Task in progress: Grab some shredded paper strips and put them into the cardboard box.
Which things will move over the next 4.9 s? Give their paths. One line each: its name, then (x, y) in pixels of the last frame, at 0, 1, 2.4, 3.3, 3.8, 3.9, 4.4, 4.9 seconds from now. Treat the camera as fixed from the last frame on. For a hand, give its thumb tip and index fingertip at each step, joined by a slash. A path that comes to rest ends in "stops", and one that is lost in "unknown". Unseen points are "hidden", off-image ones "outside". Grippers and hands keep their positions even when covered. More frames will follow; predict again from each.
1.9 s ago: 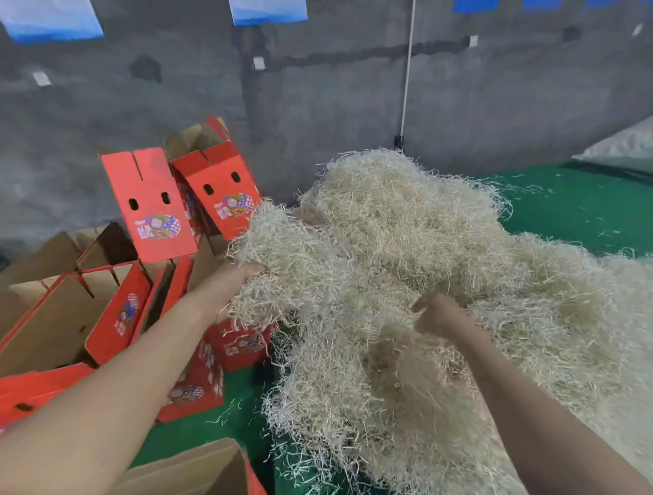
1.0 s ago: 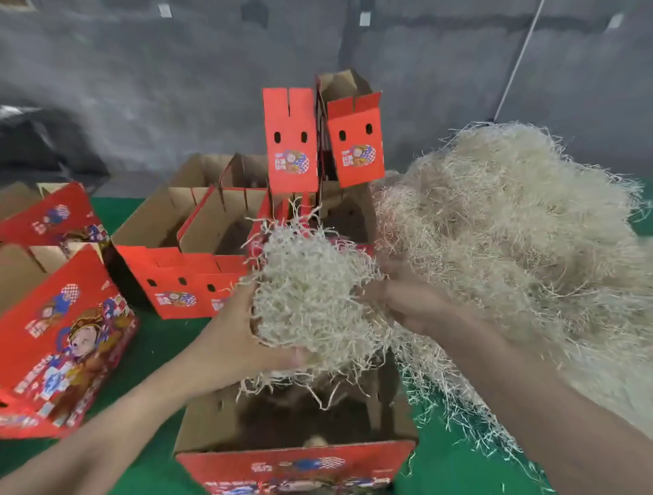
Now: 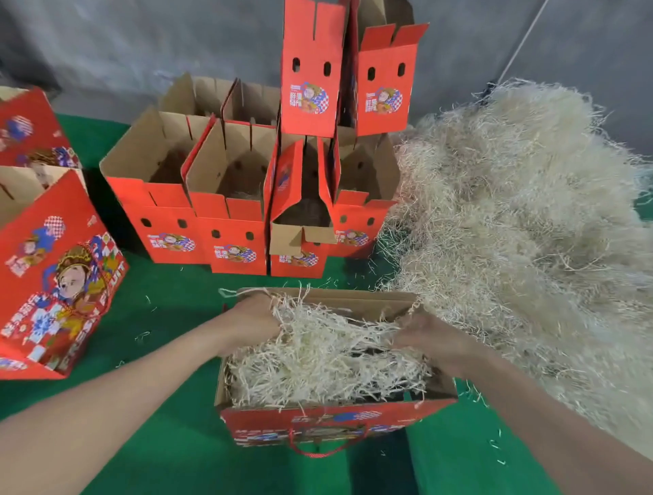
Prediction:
bunch of shredded paper strips: (321, 357) (334, 349) (339, 358) (338, 346) (332, 352) (334, 353) (338, 352) (342, 358)
left hand: (265, 331)/(280, 323) (312, 343)/(293, 304) (276, 334)/(273, 333) (323, 330)/(320, 328) (268, 347)/(260, 332) (278, 358)/(270, 325) (286, 358)/(286, 340) (333, 328)/(311, 324)
right hand: (380, 346)/(385, 332) (359, 332)/(366, 305) (375, 334)/(386, 327) (360, 360)/(359, 335) (395, 352)/(395, 344) (378, 360)/(371, 337) (376, 356)/(369, 329) (386, 382)/(361, 334)

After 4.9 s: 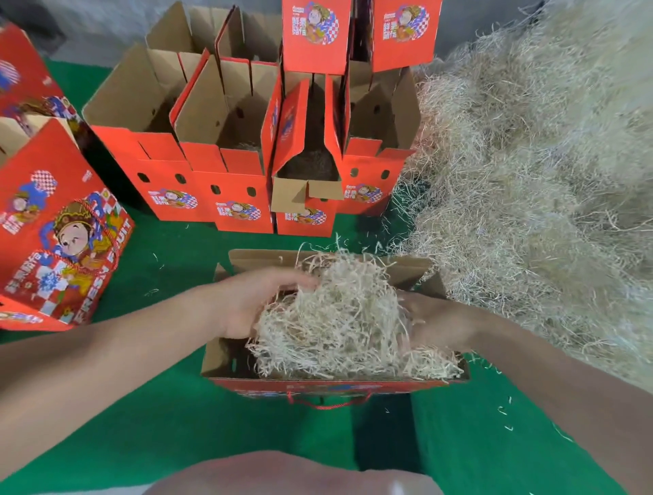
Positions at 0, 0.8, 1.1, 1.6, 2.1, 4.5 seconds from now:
bunch of shredded paper strips: (342, 325) (335, 325) (324, 334) (327, 350) (308, 348) (318, 351)
left hand: (329, 295)/(311, 288) (306, 314)/(306, 305) (307, 335)/(319, 316) (286, 330)/(292, 322) (286, 324)/(280, 325) (262, 382)/(258, 380)
right hand: (389, 352)/(364, 299) (360, 299)/(352, 298) (370, 354)/(347, 326) (364, 325)/(365, 325) (339, 349)/(329, 346) (336, 339)/(334, 344)

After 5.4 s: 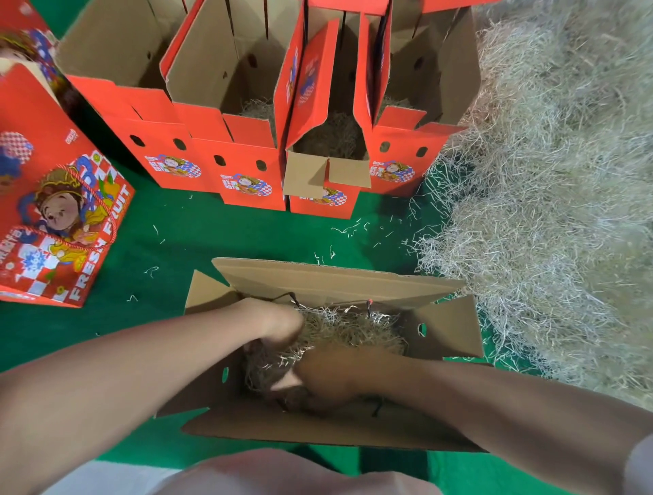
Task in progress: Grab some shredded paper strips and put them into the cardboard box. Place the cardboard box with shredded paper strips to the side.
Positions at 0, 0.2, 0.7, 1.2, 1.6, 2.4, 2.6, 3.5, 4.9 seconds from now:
bunch of shredded paper strips: (324, 352) (323, 359) (323, 363) (325, 358) (321, 361) (326, 358) (324, 361) (304, 296) (328, 300)
red cardboard fruit box: (326, 357) (326, 357) (326, 357) (326, 357) (326, 357) (326, 357) (326, 357) (262, 334) (301, 313)
right hand: (298, 393)/(300, 381) (277, 367)/(276, 379) (301, 330)/(304, 364) (320, 327)/(328, 362) (334, 350)/(319, 329) (395, 386)/(391, 373) (375, 379)/(371, 367) (289, 228)/(282, 197) (394, 293)/(393, 286)

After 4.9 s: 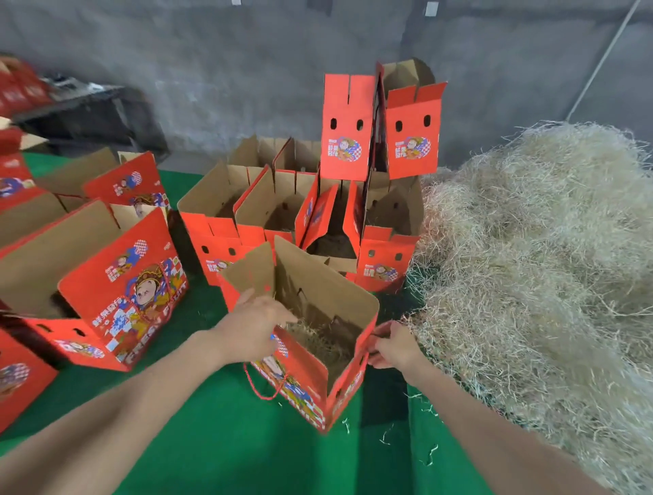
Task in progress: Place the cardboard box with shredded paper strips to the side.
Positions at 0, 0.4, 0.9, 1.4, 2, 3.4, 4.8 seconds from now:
red cardboard fruit box: (301, 342) (301, 337) (277, 350) (226, 206) (256, 113) (263, 104) (263, 104)
left hand: (277, 338)/(299, 316) (329, 363)/(304, 356) (294, 285)/(252, 290) (182, 27)/(180, 58) (206, 165)/(203, 142) (66, 169)/(66, 160) outside
right hand: (373, 343)/(372, 338) (346, 379)/(348, 370) (319, 359)/(330, 334) (246, 209)/(281, 205) (241, 131)/(259, 126) (159, 216)/(149, 214) outside

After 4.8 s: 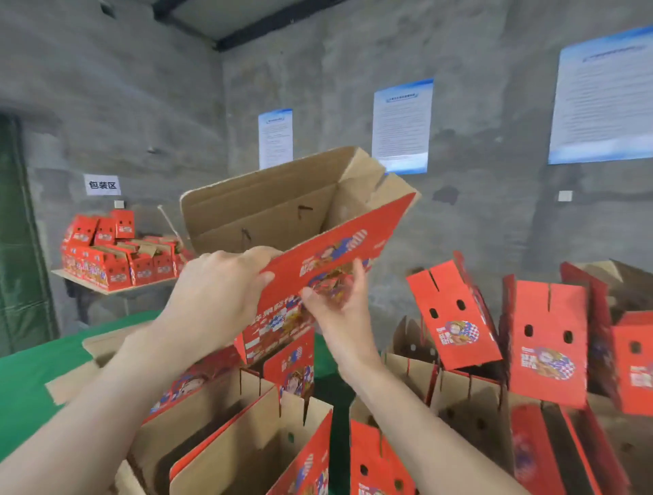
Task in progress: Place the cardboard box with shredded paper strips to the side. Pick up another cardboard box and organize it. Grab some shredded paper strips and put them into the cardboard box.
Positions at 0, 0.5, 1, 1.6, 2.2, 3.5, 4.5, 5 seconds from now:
red cardboard fruit box: (296, 250) outside outside outside hidden hidden hidden hidden
left hand: (271, 266)/(283, 248) (505, 445)/(503, 428) outside outside outside outside outside outside
right hand: (301, 287)/(350, 254) outside outside outside outside unknown

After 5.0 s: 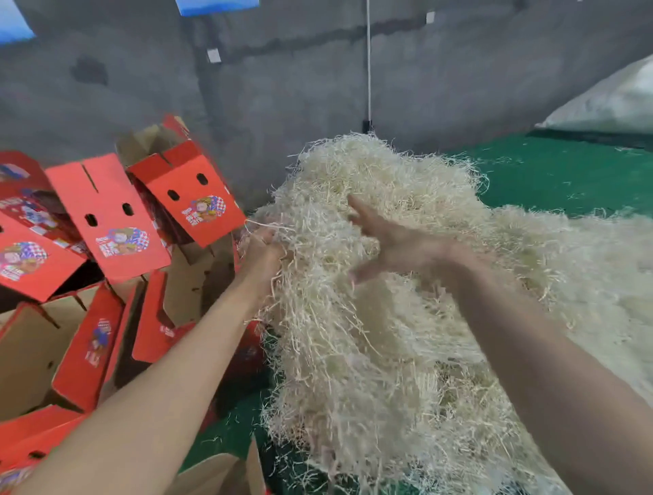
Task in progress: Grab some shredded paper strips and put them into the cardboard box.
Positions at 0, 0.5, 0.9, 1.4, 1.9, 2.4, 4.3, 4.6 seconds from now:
bunch of shredded paper strips: (311, 260) (310, 260) (300, 248) (289, 256) (237, 234) (239, 204) hidden outside
left hand: (281, 251)/(284, 240) (343, 317)/(339, 319) (328, 259)/(331, 264) (288, 239)/(296, 241) (234, 215)/(244, 216) (221, 186)/(246, 182) unknown
right hand: (347, 281)/(345, 205) (340, 272)/(358, 246) (334, 302)/(331, 292) (359, 309)/(358, 292) (415, 337)/(420, 327) (354, 311)/(351, 297) unknown

